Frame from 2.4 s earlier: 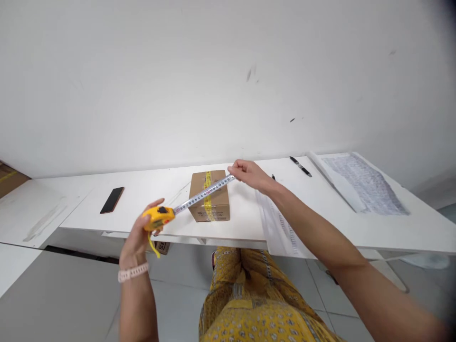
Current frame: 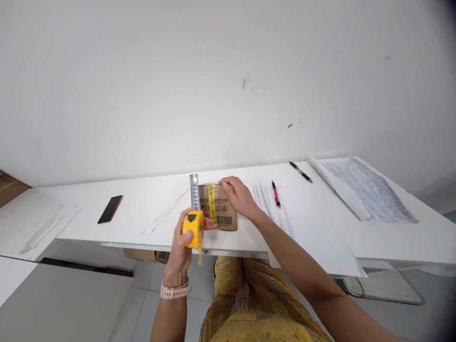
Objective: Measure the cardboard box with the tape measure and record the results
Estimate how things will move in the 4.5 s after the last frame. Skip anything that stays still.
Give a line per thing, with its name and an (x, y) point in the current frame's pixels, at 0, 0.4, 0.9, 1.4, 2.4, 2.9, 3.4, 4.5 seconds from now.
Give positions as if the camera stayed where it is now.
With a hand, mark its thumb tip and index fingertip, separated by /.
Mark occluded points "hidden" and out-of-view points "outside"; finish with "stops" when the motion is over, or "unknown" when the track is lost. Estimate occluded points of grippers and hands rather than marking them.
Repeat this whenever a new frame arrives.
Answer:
yellow tape measure: (193, 229) (209, 233) (220, 250) (217, 249) (259, 257) (284, 176) (275, 195) (260, 191)
cardboard box with yellow tape: (217, 206) (214, 208) (214, 205) (215, 205) (201, 202) stops
red and black pen: (276, 194) (276, 194) (276, 194) (276, 194) (276, 194) (276, 194) (302, 163) (303, 170)
left hand: (193, 231)/(197, 212) (209, 232)/(213, 218) (223, 255)/(222, 236) (219, 257)/(220, 234) (273, 278)/(251, 226) (297, 183)/(276, 162) (280, 202)/(278, 184) (297, 209)/(288, 189)
right hand: (225, 183)/(220, 186) (225, 187)/(210, 182) (225, 184)/(211, 184) (226, 182)/(214, 181) (273, 229)/(262, 225) (273, 185)/(277, 181) (296, 168)/(298, 165) (286, 176)/(292, 180)

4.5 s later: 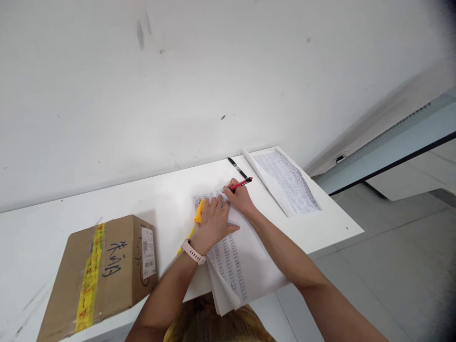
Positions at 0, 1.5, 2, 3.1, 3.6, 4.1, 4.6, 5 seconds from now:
yellow tape measure: (200, 211) (201, 212) (201, 211) (201, 211) (201, 211) (215, 212) (200, 267) outside
red and black pen: (240, 183) (239, 185) (239, 184) (241, 184) (241, 184) (237, 196) (223, 205) (223, 205)
left hand: (238, 226)/(228, 203) (238, 226)/(227, 208) (238, 226)/(227, 207) (238, 227)/(228, 208) (238, 226)/(228, 208) (223, 220)/(216, 199) (214, 273)/(183, 229) outside
right hand: (225, 188)/(231, 192) (225, 190)/(230, 193) (225, 189)/(231, 193) (226, 189)/(232, 192) (227, 188)/(232, 192) (233, 190)/(224, 186) (230, 192)/(220, 189) outside

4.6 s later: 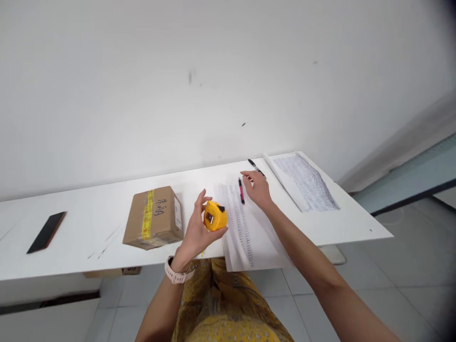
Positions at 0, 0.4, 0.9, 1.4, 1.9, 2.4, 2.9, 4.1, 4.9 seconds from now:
yellow tape measure: (214, 217) (189, 280) (129, 323) (147, 300) (80, 307) (86, 238) (104, 238) (112, 307) outside
cardboard box with yellow tape: (153, 218) (153, 218) (153, 218) (153, 218) (153, 218) (153, 218) (153, 218) (153, 218) (155, 227)
left hand: (225, 225)/(206, 190) (202, 294)/(163, 239) outside/(135, 283) (125, 320)/(143, 276) (53, 322)/(96, 275) (77, 228)/(96, 223) (99, 243)/(113, 227) (111, 330)/(128, 288) outside/(137, 314)
right hand: (244, 177)/(237, 176) (179, 251)/(186, 252) (140, 187)/(156, 191) (142, 196)/(156, 199) (146, 183)/(161, 188) (160, 230)/(169, 234) (156, 235)/(166, 235) (169, 257)/(185, 258) (153, 255)/(153, 230)

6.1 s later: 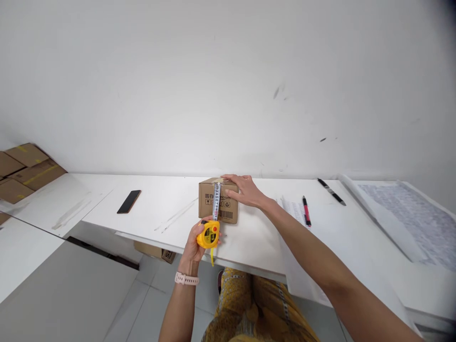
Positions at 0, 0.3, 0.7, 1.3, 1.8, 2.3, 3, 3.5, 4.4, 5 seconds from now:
yellow tape measure: (209, 234) (209, 233) (216, 236) (213, 237) (202, 271) (273, 280) (299, 210) (282, 206) stops
red and black pen: (306, 211) (306, 211) (306, 211) (306, 211) (306, 211) (306, 211) (310, 204) (325, 185) (342, 192) (337, 194)
left hand: (204, 225)/(213, 219) (206, 225)/(213, 218) (219, 233)/(218, 222) (217, 233)/(215, 223) (203, 275)/(208, 251) (285, 296)/(274, 242) (305, 215)/(308, 199) (308, 223)/(314, 212) (335, 239)/(325, 214) unknown
right hand: (226, 189)/(220, 178) (226, 189)/(214, 181) (227, 184)/(215, 177) (227, 185)/(216, 178) (229, 220)/(219, 209) (316, 256)/(300, 248) (307, 196)/(308, 190) (333, 184)/(330, 182) (317, 191)/(323, 197) (316, 193)/(323, 199)

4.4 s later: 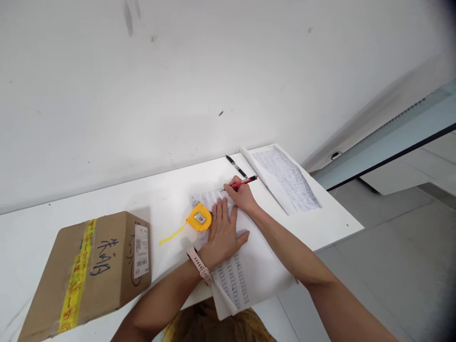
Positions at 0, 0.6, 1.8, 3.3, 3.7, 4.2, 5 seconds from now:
yellow tape measure: (199, 218) (199, 218) (199, 218) (199, 218) (199, 218) (199, 218) (203, 253)
red and black pen: (243, 181) (240, 184) (240, 183) (241, 182) (241, 183) (243, 187) (219, 215)
right hand: (224, 186)/(230, 190) (224, 188)/(230, 192) (225, 189)/(231, 192) (227, 188)/(233, 191) (227, 188)/(233, 191) (230, 184)/(230, 185) (223, 199)/(212, 197)

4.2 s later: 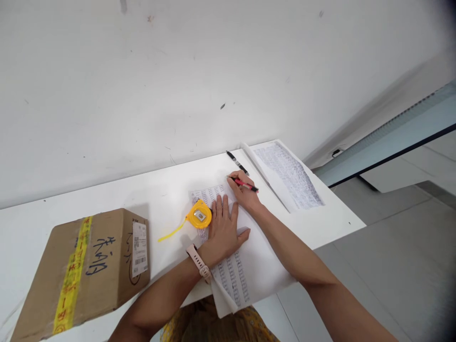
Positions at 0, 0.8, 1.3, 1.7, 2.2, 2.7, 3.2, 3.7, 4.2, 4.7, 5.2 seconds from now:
yellow tape measure: (199, 216) (203, 249) outside outside outside hidden outside outside outside outside outside
cardboard box with yellow tape: (87, 272) (87, 272) (87, 272) (87, 272) (87, 272) (87, 272) (87, 272) (87, 272) (87, 272) (87, 272) (120, 320)
red and black pen: (244, 184) (219, 213) stops
left hand: (248, 229)/(236, 203) (217, 264)/(194, 235) unknown
right hand: (231, 180)/(230, 181) (224, 196)/(212, 194) outside (55, 247)/(74, 247) (54, 258)/(93, 247) outside/(104, 320) outside/(106, 324) outside/(112, 328) outside (120, 319)/(128, 265) outside/(110, 326)

